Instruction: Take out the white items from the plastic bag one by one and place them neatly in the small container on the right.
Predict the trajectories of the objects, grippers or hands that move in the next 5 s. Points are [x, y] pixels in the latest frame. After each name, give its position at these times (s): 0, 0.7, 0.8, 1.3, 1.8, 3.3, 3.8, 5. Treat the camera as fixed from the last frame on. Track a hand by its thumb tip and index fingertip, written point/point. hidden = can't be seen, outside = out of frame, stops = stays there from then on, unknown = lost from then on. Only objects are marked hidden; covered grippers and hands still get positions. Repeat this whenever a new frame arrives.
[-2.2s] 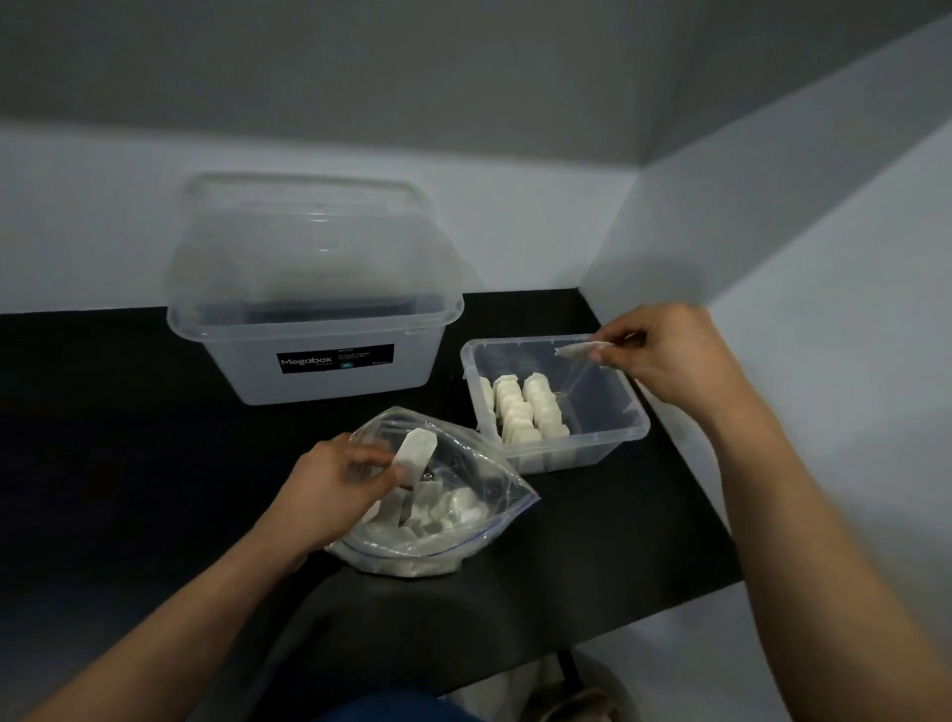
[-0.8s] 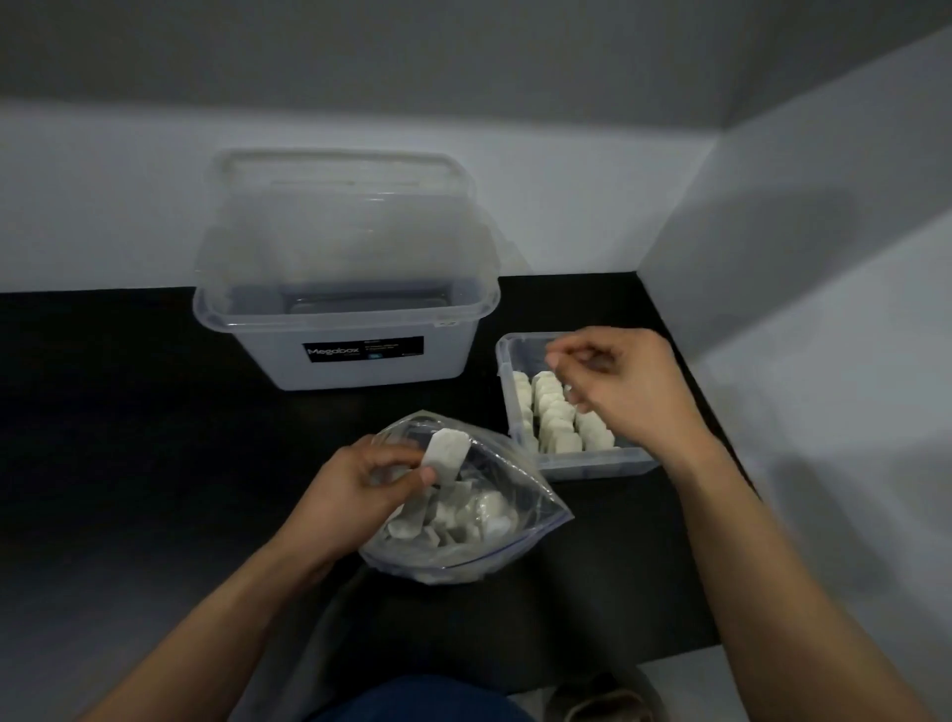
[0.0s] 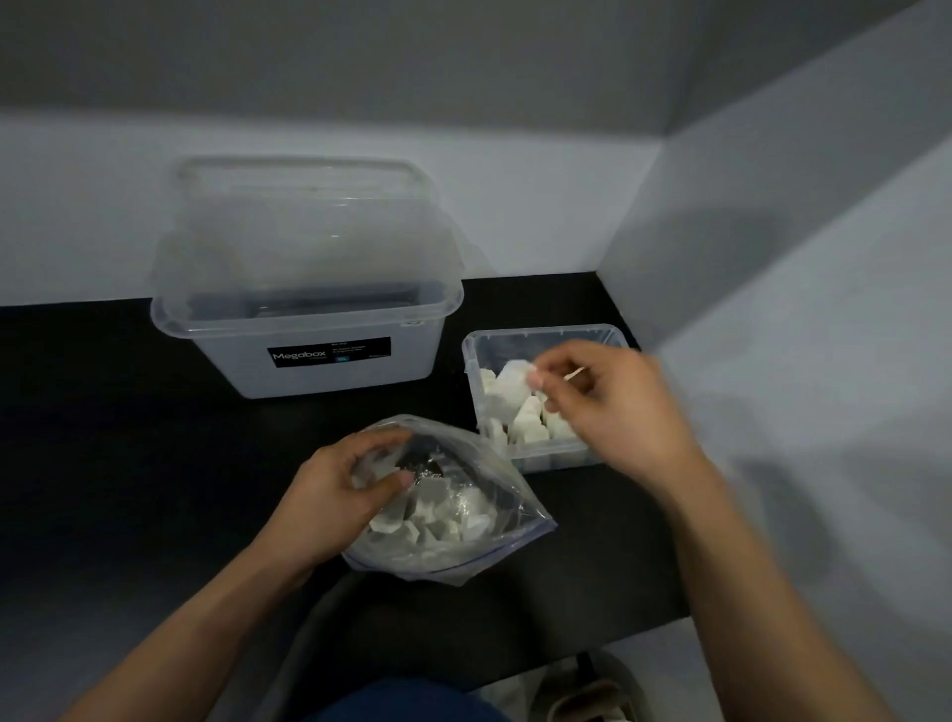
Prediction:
clear zip plastic bag: [446, 503] [435, 490] [437, 490] [437, 490] [422, 492] [407, 522] [410, 526] [429, 489]
white sachet: [513, 383] [579, 390] [576, 386] [572, 377] stops
white sachet: hidden hidden hidden hidden hidden [400, 491] [402, 512] [578, 394]
left hand: [409, 476]/[413, 431] [399, 457]/[396, 415] [400, 457]/[397, 416] [395, 462]/[395, 417] [362, 502]/[389, 431] [390, 514]/[387, 500] [390, 517]/[392, 501] [390, 466]/[384, 431]
right hand: [530, 377]/[526, 374] [594, 375]/[590, 356] [591, 374]/[587, 355] [614, 351]/[611, 342] [416, 507]/[393, 507] [389, 517]/[402, 495] [417, 505]/[409, 488] [594, 379]/[590, 361]

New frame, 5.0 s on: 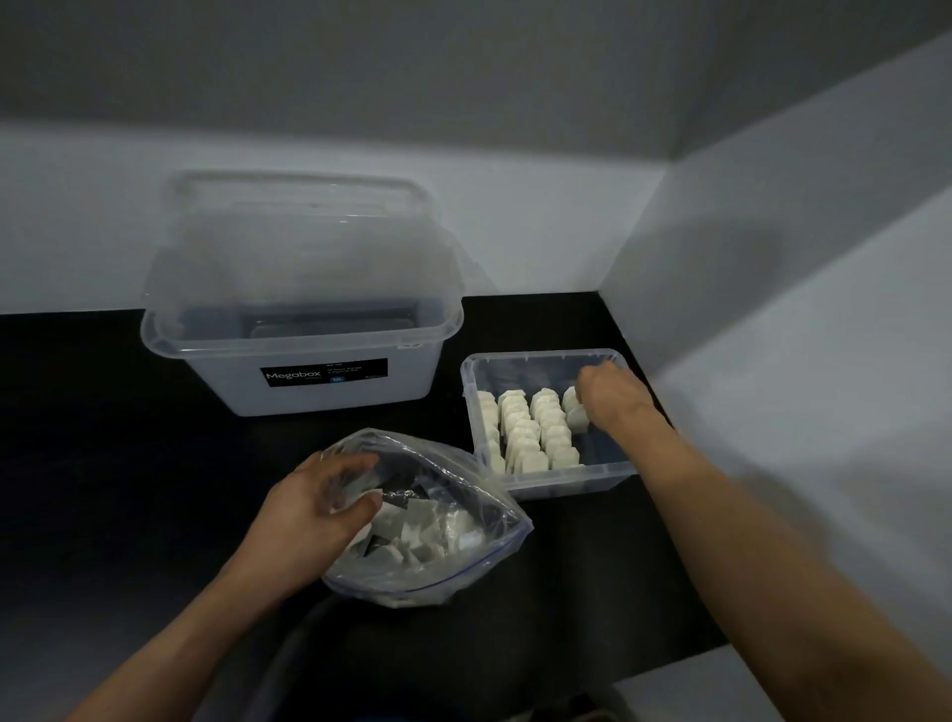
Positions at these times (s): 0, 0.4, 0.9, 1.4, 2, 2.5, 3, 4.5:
clear zip plastic bag: [422, 521] [422, 517] [413, 527] [401, 552] [416, 528] [413, 528] [410, 517] [411, 536]
white sachet: hidden hidden hidden hidden [483, 449] [600, 409] [584, 432] [574, 438]
left hand: [383, 496]/[378, 457] [379, 495]/[376, 455] [355, 528]/[371, 468] [345, 539]/[365, 476] [362, 519]/[370, 454] [353, 518]/[362, 455] [350, 511]/[361, 451] [358, 548]/[373, 468]
right hand: [596, 404]/[591, 385] [600, 387]/[595, 375] [370, 551]/[350, 550] [369, 519]/[372, 536] [525, 419]/[515, 402] [621, 388]/[610, 388] [597, 413]/[590, 392] [411, 527]/[390, 499]

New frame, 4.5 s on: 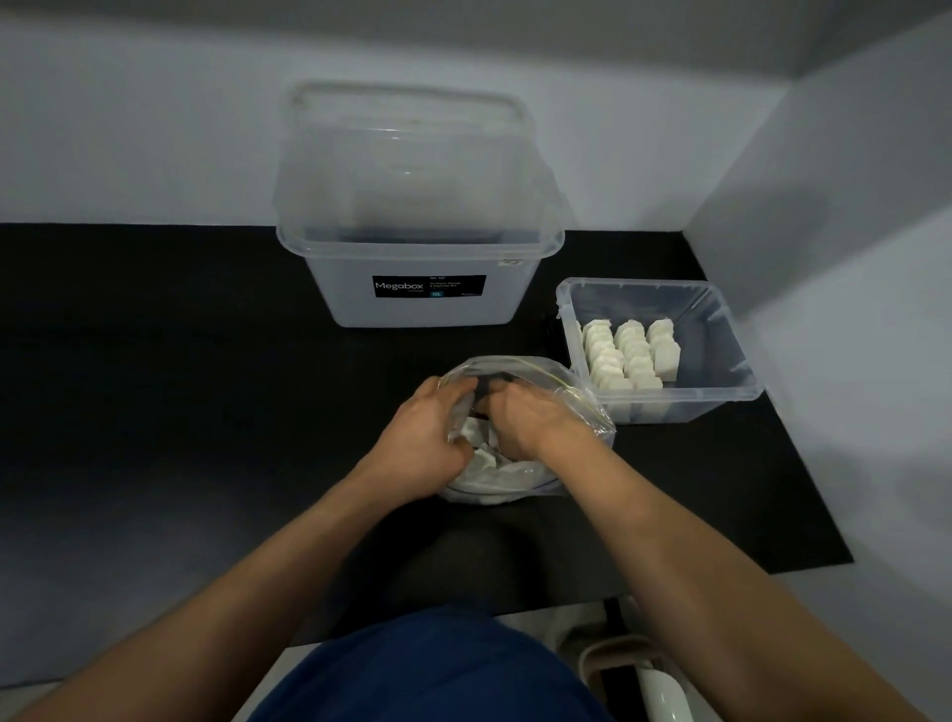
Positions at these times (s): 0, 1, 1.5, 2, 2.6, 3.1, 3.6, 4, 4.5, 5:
clear zip plastic bag: [513, 432] [502, 435] [514, 438] [525, 440] [525, 421] [527, 417] [521, 419] [524, 444] [514, 421] [552, 430]
white sachet: hidden [495, 401] [503, 398] [535, 404] [683, 362] [672, 369] stops
left hand: [466, 437]/[478, 371] [497, 441]/[480, 372] [492, 421]/[492, 407] [503, 425]/[498, 385] [496, 398]/[485, 365] [477, 401]/[487, 361] [462, 410]/[478, 361] [471, 449]/[490, 380] [476, 424]/[473, 352] [507, 419]/[523, 368]
right hand: [501, 434]/[479, 410] [528, 399]/[514, 394] [507, 422]/[504, 407] [562, 396]/[547, 382] [698, 338]/[686, 342] [686, 341]/[675, 332] [640, 331]/[629, 320] [506, 438]/[504, 429] [518, 420]/[508, 413] [651, 351]/[661, 323]

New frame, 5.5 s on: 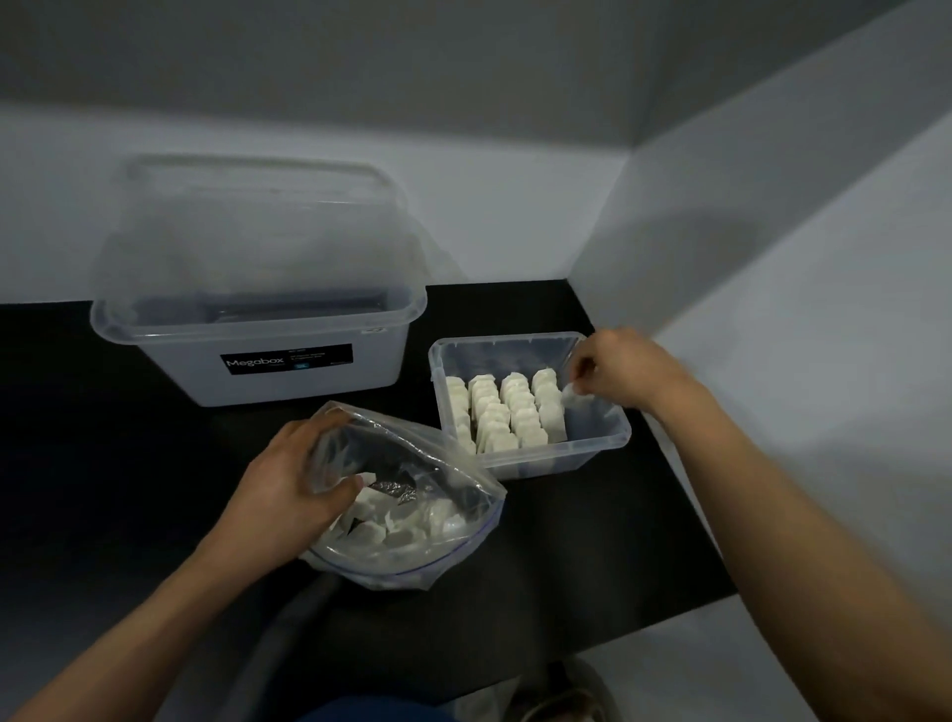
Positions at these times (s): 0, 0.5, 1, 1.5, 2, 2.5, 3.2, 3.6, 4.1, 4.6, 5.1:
clear zip plastic bag: [402, 499] [402, 494] [385, 508] [359, 544] [368, 545] [344, 567] [358, 550] [370, 539] [370, 525] [383, 511] [394, 497]
white sachet: [577, 397] [556, 428] [551, 424] [551, 424] [551, 424] [551, 424] [551, 424] [551, 424] [551, 424] [551, 424] hidden
white sachet: hidden hidden hidden hidden hidden hidden hidden hidden [351, 523] [408, 494] [558, 419]
left hand: [362, 482]/[354, 414] [350, 479]/[352, 414] [340, 506]/[358, 423] [287, 502]/[275, 496] [317, 553]/[341, 533] [306, 647]/[349, 489] [319, 625]/[340, 463] [333, 586]/[344, 461] [352, 540]/[351, 509] [362, 520]/[356, 490] [369, 499]/[360, 467]
right hand: [582, 385]/[574, 384] [556, 405]/[548, 404] [396, 516]/[399, 487] [448, 514]/[415, 517] [439, 564]/[417, 501] [399, 576]/[389, 548] [349, 530]/[376, 536] [359, 535]/[360, 538] [384, 517]/[378, 520] [438, 486]/[430, 472] [575, 393]/[568, 397]

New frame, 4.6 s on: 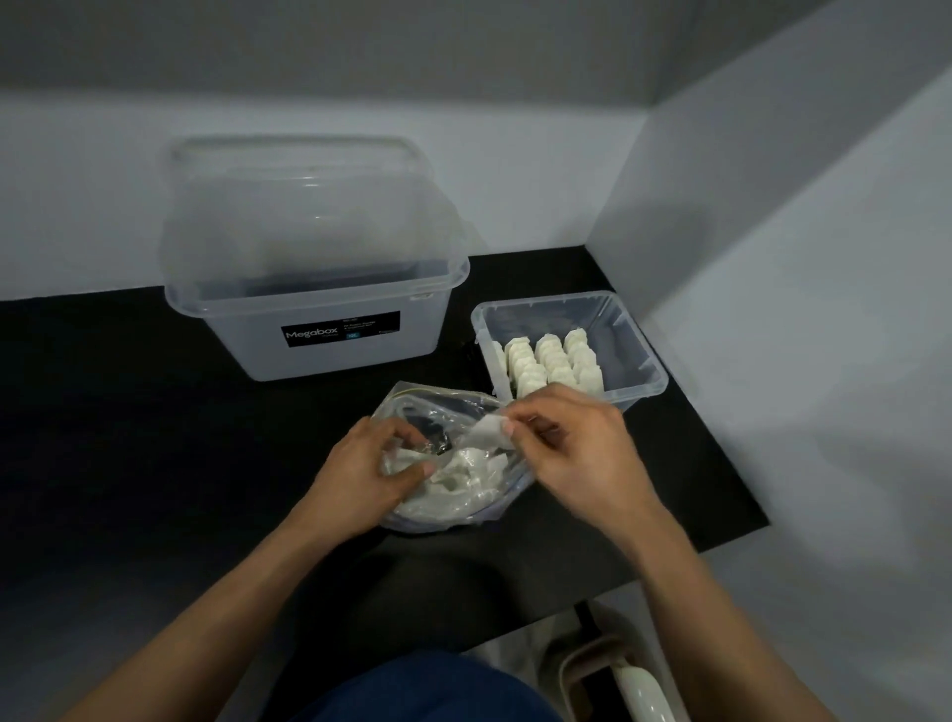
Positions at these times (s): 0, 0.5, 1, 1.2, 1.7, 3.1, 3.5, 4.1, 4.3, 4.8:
white sachet: [485, 435] [597, 372] [592, 382] [591, 382] [588, 383] [588, 383] [588, 383] hidden hidden hidden
white sachet: hidden hidden hidden hidden hidden [429, 451] [444, 453] [600, 378] [602, 386] [598, 391]
left hand: [434, 467]/[425, 440] [437, 449]/[426, 420] [427, 465]/[420, 417] [412, 475]/[416, 416] [416, 485]/[413, 416] [442, 476]/[429, 479] [449, 481]/[443, 443] [441, 456]/[419, 406] [434, 457]/[415, 407] [407, 464]/[411, 406]
right hand: [509, 427]/[500, 415] [611, 347]/[604, 351] [608, 350]/[596, 348] [555, 339]/[548, 334] [437, 452]/[425, 451] [442, 424]/[435, 426] [455, 428]/[437, 427] [612, 357]/[603, 359] [612, 371]/[602, 371] [576, 337]/[568, 333]

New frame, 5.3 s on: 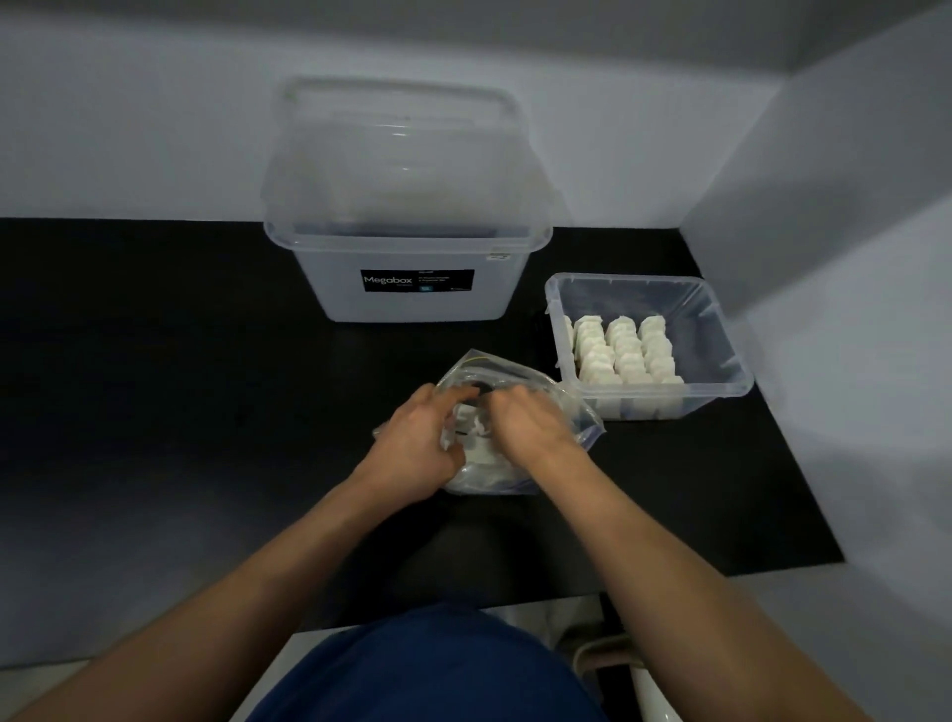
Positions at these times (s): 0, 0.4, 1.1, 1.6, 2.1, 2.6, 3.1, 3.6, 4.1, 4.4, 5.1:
white sachet: hidden hidden [483, 404] [665, 299] [683, 380] [673, 383] [673, 383] [673, 383] [673, 383] hidden hidden
white sachet: hidden hidden hidden hidden hidden hidden hidden hidden [491, 386] [605, 280] [567, 327]
left hand: [458, 443]/[477, 382] [461, 439]/[474, 378] [487, 427]/[486, 417] [491, 422]/[475, 372] [485, 418]/[471, 368] [461, 422]/[467, 368] [458, 436]/[467, 377] [458, 434]/[459, 368] [465, 413]/[456, 349] [462, 411]/[453, 350] [450, 417]/[446, 353]
right hand: [503, 412]/[492, 408] [488, 421]/[477, 413] [500, 394]/[490, 379] [686, 290]/[675, 285] [697, 365]/[684, 370] [680, 353]/[661, 331] [483, 423]/[463, 410] [465, 418]/[461, 413] [516, 381]/[504, 378] [640, 277]/[628, 277] [576, 319]/[578, 330]

